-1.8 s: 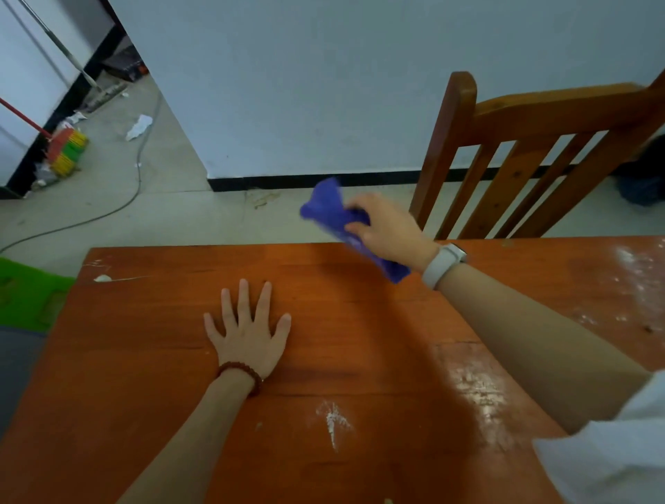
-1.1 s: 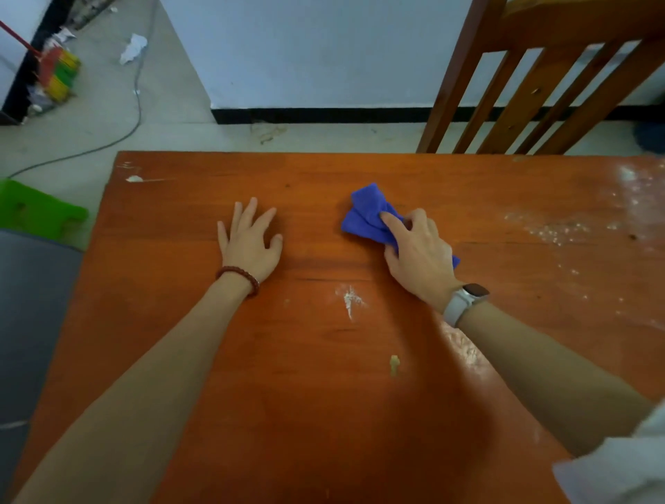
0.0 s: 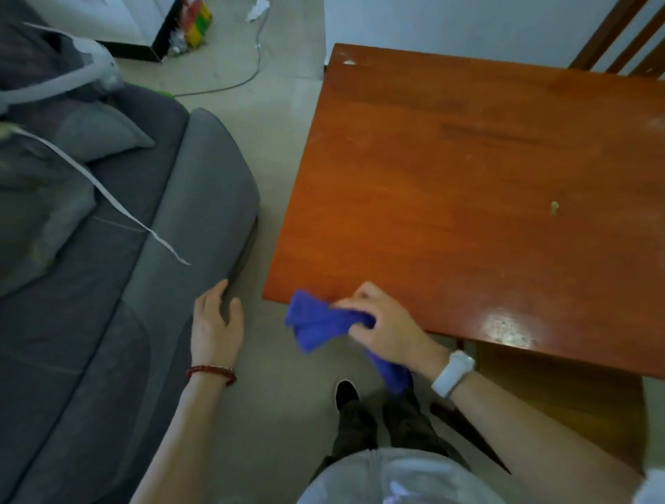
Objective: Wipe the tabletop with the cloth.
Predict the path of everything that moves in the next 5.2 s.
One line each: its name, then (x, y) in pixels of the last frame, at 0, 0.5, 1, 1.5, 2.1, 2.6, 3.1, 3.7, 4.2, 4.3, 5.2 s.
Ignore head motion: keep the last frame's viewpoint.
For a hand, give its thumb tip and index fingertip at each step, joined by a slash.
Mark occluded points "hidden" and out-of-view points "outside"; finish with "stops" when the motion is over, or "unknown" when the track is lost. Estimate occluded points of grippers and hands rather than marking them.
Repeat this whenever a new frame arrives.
blue-purple cleaning cloth: (338, 324) (408, 314) (458, 325) outside outside outside outside outside outside outside outside
left hand: (235, 298)/(223, 277) (316, 299)/(308, 285) (398, 294)/(391, 275) outside outside outside outside outside outside outside outside
right hand: (350, 321)/(327, 301) (424, 316)/(408, 289) (472, 335)/(449, 304) outside outside outside outside outside outside outside outside

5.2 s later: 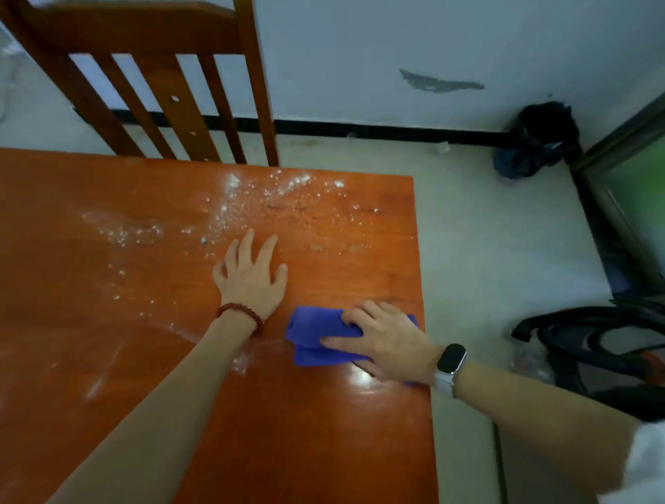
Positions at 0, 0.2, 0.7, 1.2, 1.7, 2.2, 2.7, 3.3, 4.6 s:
blue-purple cleaning cloth: (330, 336) (406, 182) (313, 203) (349, 171) (75, 366) outside (134, 283) (456, 213) (137, 202)
left hand: (282, 264)/(273, 236) (290, 260)/(279, 237) (271, 253)/(263, 232) (257, 248)/(258, 223) outside outside (55, 346)/(20, 319) (257, 254)/(238, 227) (61, 253)/(42, 232)
right hand: (350, 356)/(324, 337) (404, 192)/(403, 169) (336, 216)/(311, 197) (358, 185)/(351, 163) (100, 389)/(68, 358) outside (130, 315)/(137, 292) (459, 237)/(467, 215) (131, 228)/(138, 213)

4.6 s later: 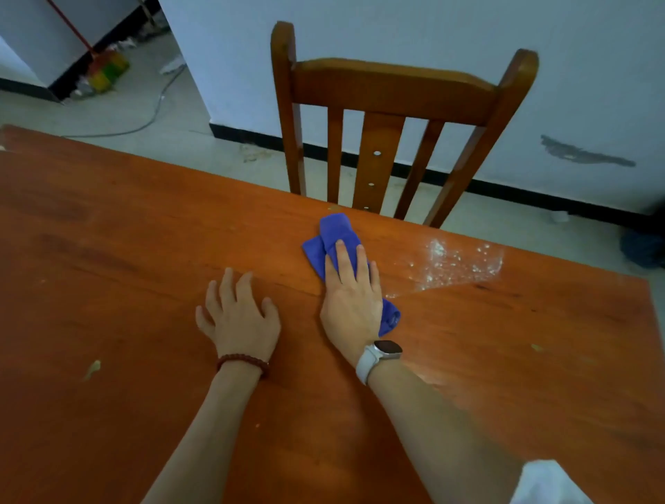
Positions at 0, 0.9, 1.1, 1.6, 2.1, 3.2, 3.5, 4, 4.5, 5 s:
blue-purple cleaning cloth: (341, 258) outside outside outside outside outside outside outside outside (563, 310)
left hand: (265, 299)/(249, 272) (448, 289)/(426, 252) (484, 282)/(466, 245) outside outside outside outside outside outside (396, 321)/(377, 290)
right hand: (336, 287)/(332, 266) outside outside outside outside outside outside outside outside (539, 334)/(571, 302)

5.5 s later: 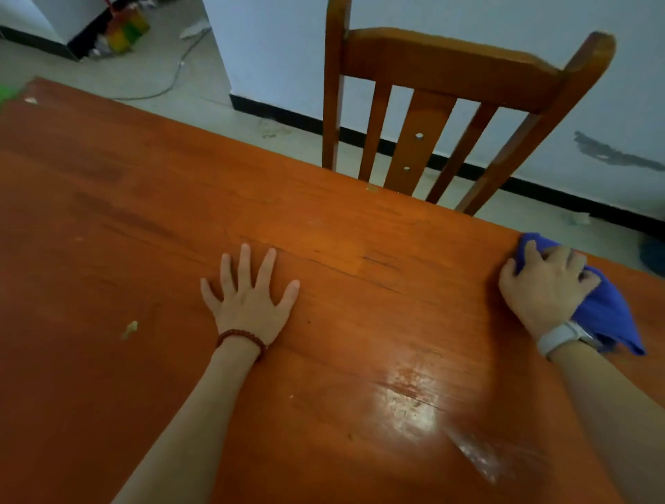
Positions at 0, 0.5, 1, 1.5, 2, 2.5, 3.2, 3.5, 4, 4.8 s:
blue-purple cleaning cloth: (582, 291) (570, 291) (504, 266) (285, 197) (319, 229) (136, 320) (137, 292) (196, 479) (246, 338) outside
left hand: (295, 280)/(270, 246) (295, 277)/(270, 243) (293, 277)/(269, 244) (198, 274)/(190, 248) (178, 308)/(161, 278) (67, 395)/(48, 370) outside (59, 478)/(35, 447) (110, 468)/(77, 437) outside
right hand: (517, 260)/(538, 254) (520, 273)/(547, 251) (462, 252)/(473, 227) (254, 213)/(244, 188) (287, 243)/(283, 215) (116, 343)/(85, 331) (101, 317)/(81, 299) outside (216, 371)/(201, 342) outside

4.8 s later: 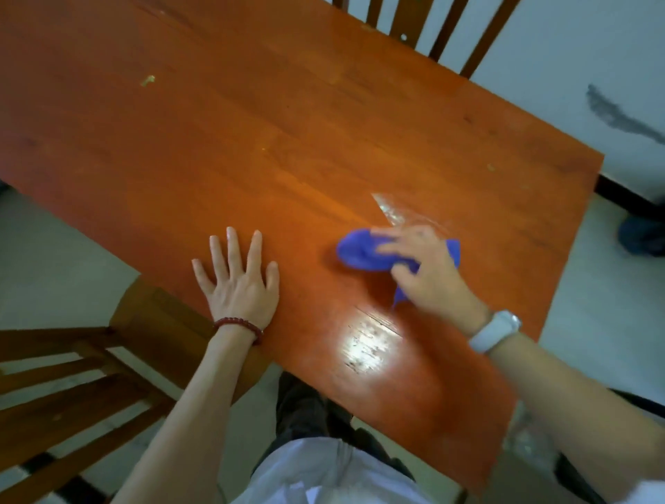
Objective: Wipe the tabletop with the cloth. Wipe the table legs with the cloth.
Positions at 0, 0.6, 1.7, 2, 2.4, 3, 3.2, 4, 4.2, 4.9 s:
blue-purple cleaning cloth: (393, 255) (408, 249) (416, 377) (300, 439) (435, 456) (451, 490) (444, 445) (380, 389) (400, 391) (422, 398)
left hand: (272, 260)/(254, 228) (271, 258)/(253, 227) (255, 276)/(250, 245) (242, 275)/(243, 252) (335, 377)/(336, 346) (356, 436)/(349, 408) (367, 391)/(362, 366) (386, 383)/(400, 373) (387, 383)/(397, 360) (374, 376)/(376, 361)
right hand: (399, 263)/(369, 251) (388, 264)/(369, 246) (404, 356)/(412, 325) (282, 460)/(268, 427) (402, 469)/(399, 422) (452, 495)/(446, 465) (446, 443)/(445, 429) (392, 376)/(389, 375) (410, 378)/(406, 378) (421, 398)/(433, 397)

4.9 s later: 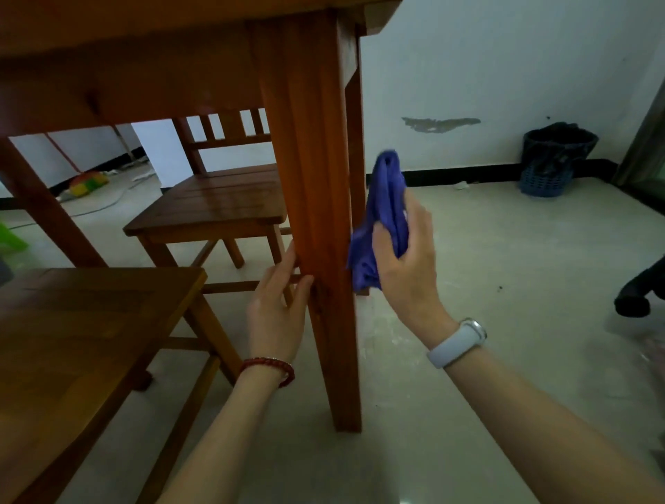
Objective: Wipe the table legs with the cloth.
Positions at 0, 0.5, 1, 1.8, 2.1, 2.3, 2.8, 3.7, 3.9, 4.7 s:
blue-purple cleaning cloth: (380, 220) (389, 375) (380, 463) (320, 129) (354, 353) (340, 385) (309, 413) (274, 163) (294, 283) (322, 382)
left hand: (309, 275)/(292, 238) (322, 318)/(311, 292) (319, 319)/(320, 298) (295, 287)/(303, 268) (275, 334)/(277, 312) (267, 364)/(269, 343) (264, 389)/(261, 375) (276, 176)/(253, 131) (302, 280)/(306, 273) (317, 375)/(326, 385)
right hand: (379, 220)/(387, 194) (395, 353)/(398, 340) (370, 425)/(366, 416) (335, 159)/(313, 116) (366, 380)/(333, 373) (356, 413)/(321, 405) (321, 423)/(311, 400) (319, 204)/(357, 162) (320, 236)/(361, 196) (332, 336)/(350, 305)

